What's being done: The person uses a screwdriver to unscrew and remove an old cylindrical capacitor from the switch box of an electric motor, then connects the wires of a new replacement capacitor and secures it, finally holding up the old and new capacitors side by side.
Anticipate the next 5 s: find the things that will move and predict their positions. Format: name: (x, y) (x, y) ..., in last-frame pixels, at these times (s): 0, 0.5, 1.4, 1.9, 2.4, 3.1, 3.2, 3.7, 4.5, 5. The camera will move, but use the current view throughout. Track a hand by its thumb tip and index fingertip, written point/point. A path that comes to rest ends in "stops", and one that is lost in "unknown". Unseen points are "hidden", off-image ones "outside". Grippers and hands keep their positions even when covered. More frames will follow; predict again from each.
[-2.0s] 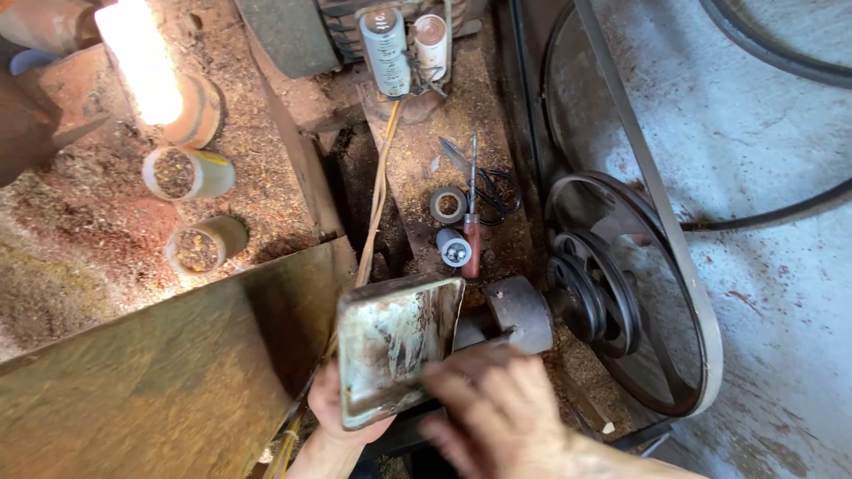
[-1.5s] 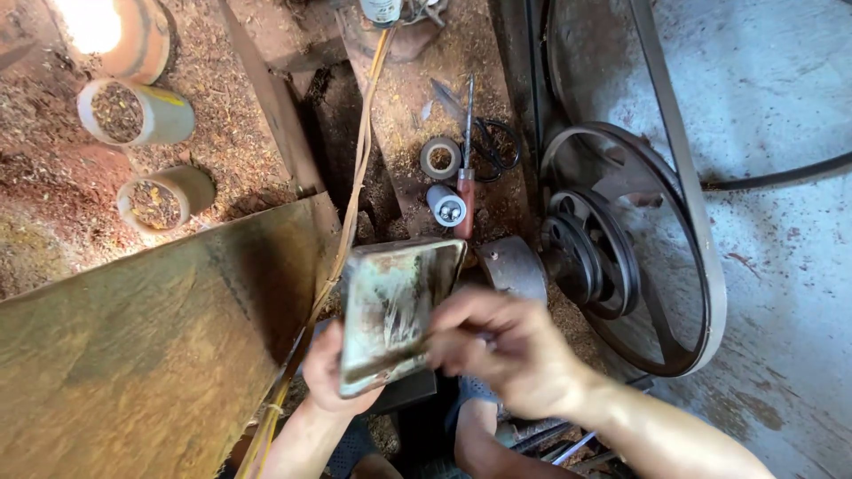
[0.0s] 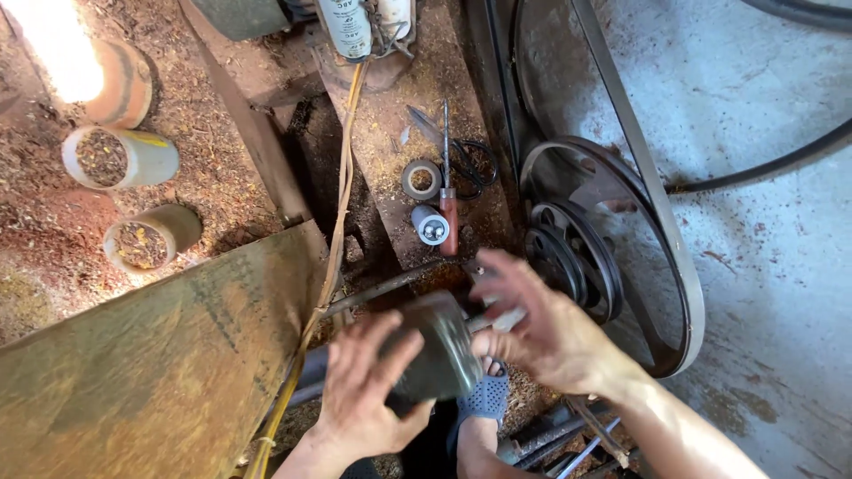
dark metal switch box cover: (433, 349) (459, 340) (429, 134) (436, 115) (411, 91) stops
large pale blue capacitor: (346, 24) (346, 24) (346, 24) (346, 24) outside (328, 132) (339, 145) (299, 134) (288, 121) (293, 139)
small white capacitor: (394, 17) (394, 17) (394, 17) (394, 17) outside (425, 58) (424, 61) (433, 92) (420, 92) (397, 85)
blue tape strip: hidden hidden hidden hidden hidden (342, 85) (349, 99) (329, 90) (319, 66) (327, 87)
left hand: (426, 395)/(402, 328) (404, 411)/(353, 319) (443, 175)/(394, 136) (437, 171)/(393, 105) (344, 22)/outside (340, 151)/(308, 135) (343, 162)/(303, 148) (268, 145)/(255, 146) (242, 134)/(235, 133) (261, 150)/(238, 149)
right hand: (474, 339)/(485, 243) (493, 341)/(493, 315) (491, 135)/(481, 134) (448, 143)/(457, 120) (394, 23)/outside (427, 87)/(454, 65) (429, 83)/(455, 67) (448, 109)/(445, 92) (430, 131)/(441, 91) (411, 101)/(395, 30)

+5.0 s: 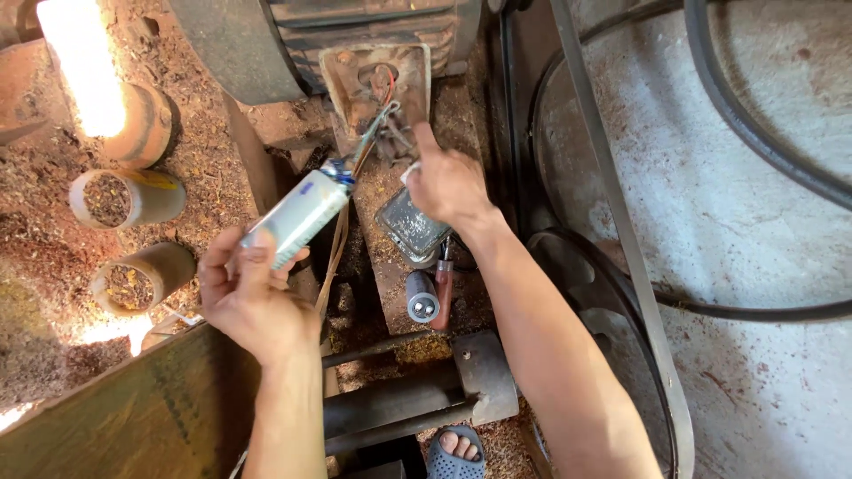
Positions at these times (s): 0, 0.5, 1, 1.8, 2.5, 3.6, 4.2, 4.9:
large pale blue capacitor: (297, 218) (274, 196) (286, 185) (309, 208) (353, 219) (358, 201) (354, 206) (353, 219)
small white capacitor: (411, 174) (381, 196) stops
blue tape strip: (338, 173) (316, 148) (331, 137) (347, 165) (382, 181) (364, 180) (382, 183) (366, 169)
grey capacitor lead wires: (379, 125) (379, 125) (369, 102) (368, 131) stops
left hand: (259, 235)/(237, 230) (220, 207)/(207, 205) (228, 199)/(212, 195) (258, 212)/(274, 210) (306, 224)/(327, 214) (371, 219)/(355, 182) (352, 225)/(325, 185) (370, 236)/(347, 201)
right hand: (428, 177)/(421, 106) (389, 176)/(397, 197) (362, 171)/(370, 124) (397, 186)/(372, 173) (394, 186)/(375, 163) (381, 180)/(377, 166) (403, 187)/(399, 180) (400, 160)/(393, 161)

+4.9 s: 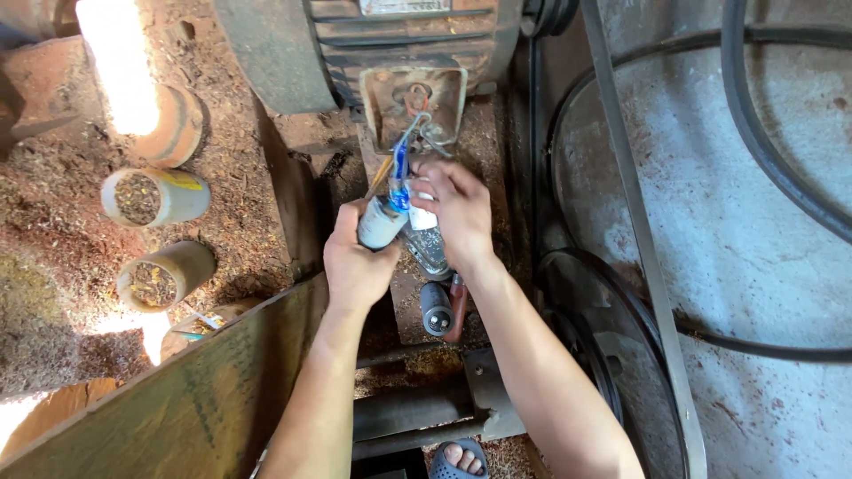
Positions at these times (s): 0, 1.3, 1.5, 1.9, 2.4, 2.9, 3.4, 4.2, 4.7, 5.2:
large pale blue capacitor: (381, 224) (394, 240) (394, 244) (437, 254) (434, 221) (401, 223) (410, 224) (396, 220) stops
blue tape strip: (399, 176) (439, 202) (434, 200) (357, 266) (385, 280) (382, 221) (446, 163) (483, 225) (468, 253) hidden
grey capacitor lead wires: (413, 136) (413, 136) (413, 136) (413, 136) (413, 136) (413, 136) (413, 136) (413, 136) (413, 136) (416, 165)
left hand: (397, 243)/(379, 206) (410, 242)/(400, 212) (402, 242)/(400, 223) (417, 246)/(458, 236) (466, 242)/(454, 224) (402, 240)/(375, 202) (421, 252)/(402, 219) (421, 248)/(399, 211) (413, 226)/(383, 197) (381, 227)/(372, 198)
right hand: (435, 170)/(427, 170) (447, 205)/(450, 201) (426, 211)/(425, 205) (421, 267)/(358, 248) (356, 347)/(382, 344) (417, 253)/(431, 195) (459, 198)/(462, 198) (493, 240)/(505, 239) (489, 266)/(495, 245) (413, 208)/(420, 199)

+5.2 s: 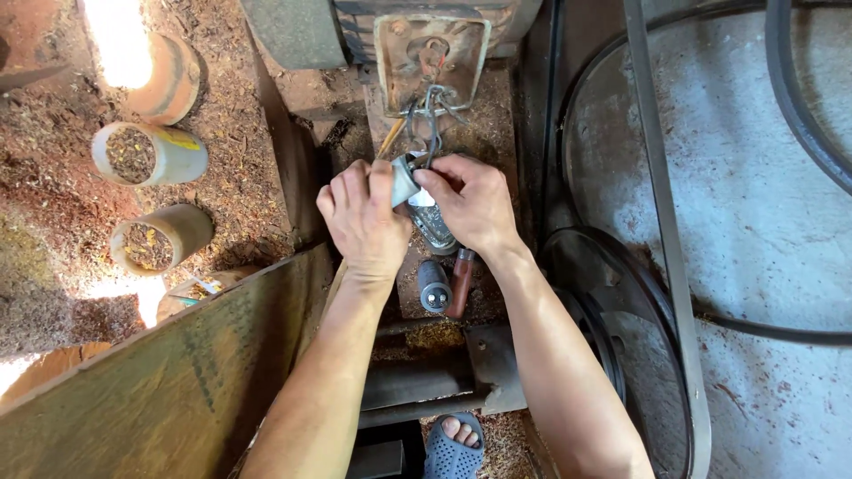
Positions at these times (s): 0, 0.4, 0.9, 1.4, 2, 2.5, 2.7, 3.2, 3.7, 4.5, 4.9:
grey capacitor lead wires: (433, 125) (436, 123) (425, 121) (434, 117) (430, 115) (434, 116) (433, 114) (434, 110) stops
left hand: (388, 194)/(381, 161) (396, 198)/(390, 165) (401, 202)/(370, 162) (392, 203)/(387, 147) (403, 215)/(390, 157) (403, 218)/(392, 157) (401, 214)/(393, 152) (398, 209)/(390, 149) (396, 210)/(394, 150) (400, 212)/(392, 163) (405, 204)/(399, 145)
right hand: (423, 174)/(431, 166) (432, 171)/(437, 170) (467, 200)/(471, 191) (424, 165)/(429, 160) (429, 159)/(438, 164) (437, 178)/(434, 156) (435, 183)/(430, 161) (437, 167)/(434, 155) (436, 168)/(437, 160) (436, 188)/(430, 160) (445, 168)/(438, 153)

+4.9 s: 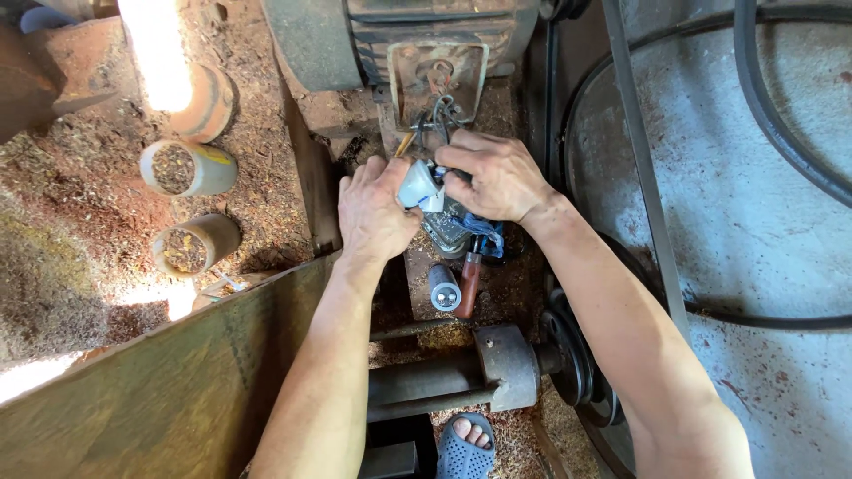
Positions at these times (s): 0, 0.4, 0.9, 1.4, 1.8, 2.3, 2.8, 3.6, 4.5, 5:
red-handled screwdriver: (473, 263) (473, 263) (473, 263) (475, 261) (509, 276) (534, 270) (509, 255) (515, 252) (542, 266) (499, 254)
left hand: (414, 213)/(408, 160) (417, 213)/(408, 155) (422, 207)/(411, 153) (424, 207)/(398, 168) (429, 207)/(408, 160) (424, 210)/(405, 163) (425, 208)/(409, 168) (421, 210)/(402, 169) (415, 199)/(398, 169) (428, 209)/(391, 180)
right hand: (451, 178)/(444, 164) (453, 175)/(446, 158) (451, 175)/(445, 159) (461, 271)/(492, 274) (502, 302)/(518, 291) (534, 296)/(558, 250) (508, 271)/(527, 236) (510, 263)/(524, 230) (537, 280)/(559, 259) (493, 269)/(510, 261)

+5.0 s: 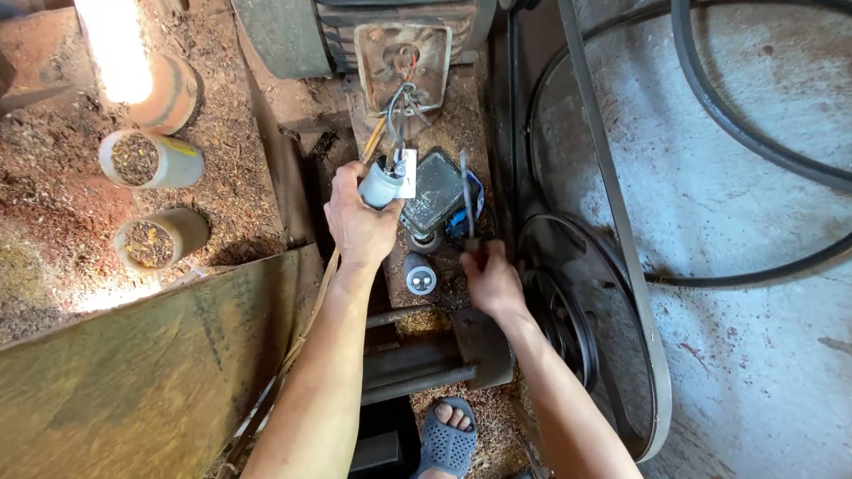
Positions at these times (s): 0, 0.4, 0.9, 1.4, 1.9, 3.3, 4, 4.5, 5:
large pale blue capacitor: (381, 185) (386, 184) (390, 187) (394, 180) (396, 170) (399, 170) (398, 170) (400, 173) (397, 179)
red-handled screwdriver: (471, 239) (453, 244) stops
grey capacitor lead wires: (397, 120) (397, 120) (408, 123) (409, 117) (406, 116) (404, 109) (405, 107) (403, 109) (411, 107)
left hand: (401, 196)/(363, 167) (406, 202)/(371, 169) (402, 208)/(374, 168) (405, 199)/(377, 171) (404, 194)/(383, 166) (410, 202)/(379, 153) (408, 196)/(384, 162) (412, 205)/(383, 167) (394, 207)/(394, 183)
right hand: (466, 257)/(483, 249) (455, 242)/(468, 245) (406, 170)/(409, 171) (414, 152)/(415, 160) (407, 149)/(412, 148) (402, 144)/(412, 145) (404, 150)/(411, 155) (402, 139)/(412, 144) (406, 141)/(412, 151)

